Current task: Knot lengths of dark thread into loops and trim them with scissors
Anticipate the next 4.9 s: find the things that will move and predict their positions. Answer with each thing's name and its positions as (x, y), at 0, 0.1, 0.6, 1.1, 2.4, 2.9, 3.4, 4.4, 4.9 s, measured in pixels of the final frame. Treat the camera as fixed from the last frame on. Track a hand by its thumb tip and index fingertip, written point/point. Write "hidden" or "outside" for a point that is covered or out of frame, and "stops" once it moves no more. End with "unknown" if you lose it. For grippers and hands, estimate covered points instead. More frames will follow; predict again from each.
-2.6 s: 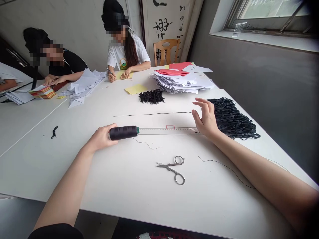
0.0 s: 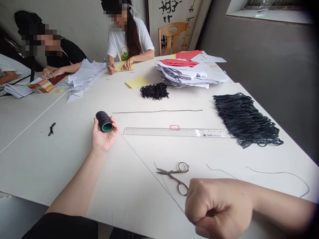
spool of black thread with green core: (104, 121) (102, 122) (93, 125) (97, 120) (107, 122) (78, 126) (75, 123) (112, 129) (91, 120)
long unwound length of dark thread: (155, 176) (163, 172) (162, 152) (161, 136) (185, 139) hidden hidden (170, 145) (178, 142)
left hand: (96, 118)/(110, 115) (93, 118)/(107, 115) (83, 123)/(93, 117) (91, 115)/(102, 113) (97, 115)/(110, 115) (66, 125)/(79, 119) (68, 119)/(79, 119) (109, 121)/(112, 124) (91, 119)/(97, 119)
right hand: (201, 232)/(221, 211) (214, 214)/(239, 196) unknown

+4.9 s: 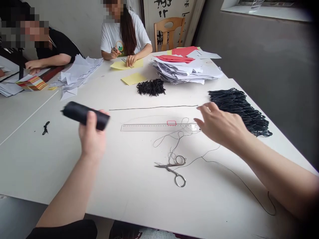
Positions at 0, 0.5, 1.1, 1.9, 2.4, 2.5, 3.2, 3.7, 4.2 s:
spool of black thread with green core: (86, 116) (146, 151) (106, 124) (149, 145) (118, 122) (114, 122) (80, 117) stops
long unwound length of dark thread: (174, 136) (180, 133) (182, 132) (188, 130) (181, 129) (182, 129) (184, 131) (187, 131) (184, 130)
left hand: (86, 115)/(93, 114) (157, 166)/(158, 146) (95, 116)/(103, 116) (150, 153)/(152, 136) (111, 117)/(123, 119) (105, 116)/(120, 118) (93, 115)/(81, 113) (95, 116)/(79, 109) (115, 127)/(116, 128)
right hand: (190, 119)/(193, 116) (161, 173)/(157, 161) (229, 107)/(235, 132) (164, 171)/(154, 136) (169, 139)/(172, 150) (167, 140)/(170, 151) (167, 144)/(170, 154) (165, 146)/(169, 156) (164, 147)/(168, 157)

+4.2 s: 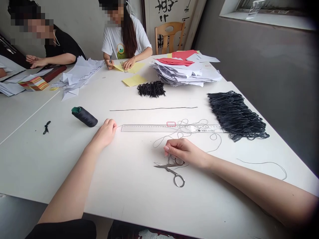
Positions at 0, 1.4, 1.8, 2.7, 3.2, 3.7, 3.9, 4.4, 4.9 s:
long unwound length of dark thread: (184, 131) (183, 133) (164, 142) (160, 145) (155, 146) (143, 149) (120, 139) (113, 136) (117, 136)
left hand: (116, 127)/(117, 128) (142, 146)/(144, 149) (105, 124)/(108, 117) (158, 159)/(160, 155) (146, 146)/(148, 132) (118, 126)/(118, 117) (157, 158)/(157, 149) (142, 141)/(142, 127) (102, 117)/(102, 112)
right hand: (164, 147)/(168, 157) (160, 153)/(155, 149) (169, 131)/(169, 137) (161, 152)/(164, 158) (161, 146)/(164, 153) (162, 145)/(164, 151) (159, 156)/(161, 161) (161, 147)/(164, 154) (161, 150)/(164, 156)

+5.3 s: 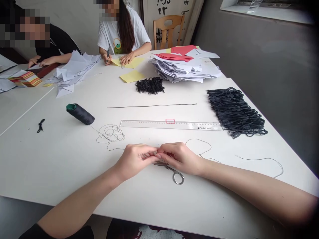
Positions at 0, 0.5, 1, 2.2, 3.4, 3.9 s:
small metal scissors: (172, 169) (172, 169) (172, 169) (172, 169) (172, 169) (168, 159)
long unwound length of dark thread: (112, 136) (112, 135) (127, 136) (112, 136) (119, 137) (117, 136)
left hand: (159, 157)/(161, 153) (150, 149)/(153, 137) (123, 124)/(124, 129) (147, 147)/(152, 134) (119, 122)/(119, 125) (111, 119)/(111, 120)
right hand: (159, 154)/(161, 160) (159, 151)/(160, 156) (162, 141)/(165, 148) (160, 143)/(163, 150) (167, 142)/(162, 143) (170, 149)/(171, 151)

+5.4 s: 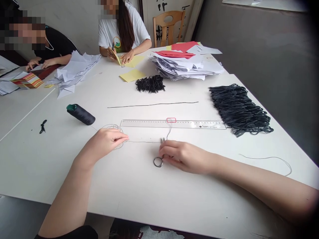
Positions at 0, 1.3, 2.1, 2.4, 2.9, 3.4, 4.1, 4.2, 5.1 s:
small metal scissors: (162, 153) (169, 158) (173, 153) (183, 156) (236, 100) (209, 118) (195, 127) (194, 127) (197, 126)
left hand: (128, 139)/(128, 143) (119, 127)/(117, 132) (109, 119)/(103, 128) (101, 117)/(97, 124) (73, 122)/(72, 126) (76, 125)/(71, 129) (94, 118)/(89, 126) (104, 118)/(99, 128) (157, 155)/(152, 160)
right hand: (167, 157)/(161, 158) (174, 161)/(176, 159) (183, 159)/(181, 160) (183, 165)/(184, 161) (238, 99)/(231, 118) unknown

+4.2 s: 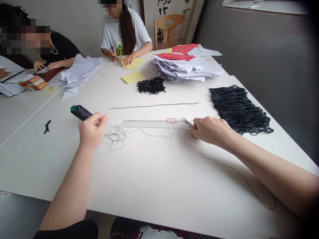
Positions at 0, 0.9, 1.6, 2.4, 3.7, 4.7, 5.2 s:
left hand: (107, 118)/(101, 128) (157, 153)/(152, 159) (108, 120)/(105, 128) (159, 153)/(159, 155) (161, 143)/(159, 146) (166, 144)/(164, 147) (167, 128)/(167, 130)
right hand: (196, 128)/(199, 131) (163, 165)/(155, 149) (181, 119)/(176, 126) (167, 152)/(162, 154) (168, 136)/(172, 139) (210, 118)/(210, 131) (216, 154)/(215, 158)

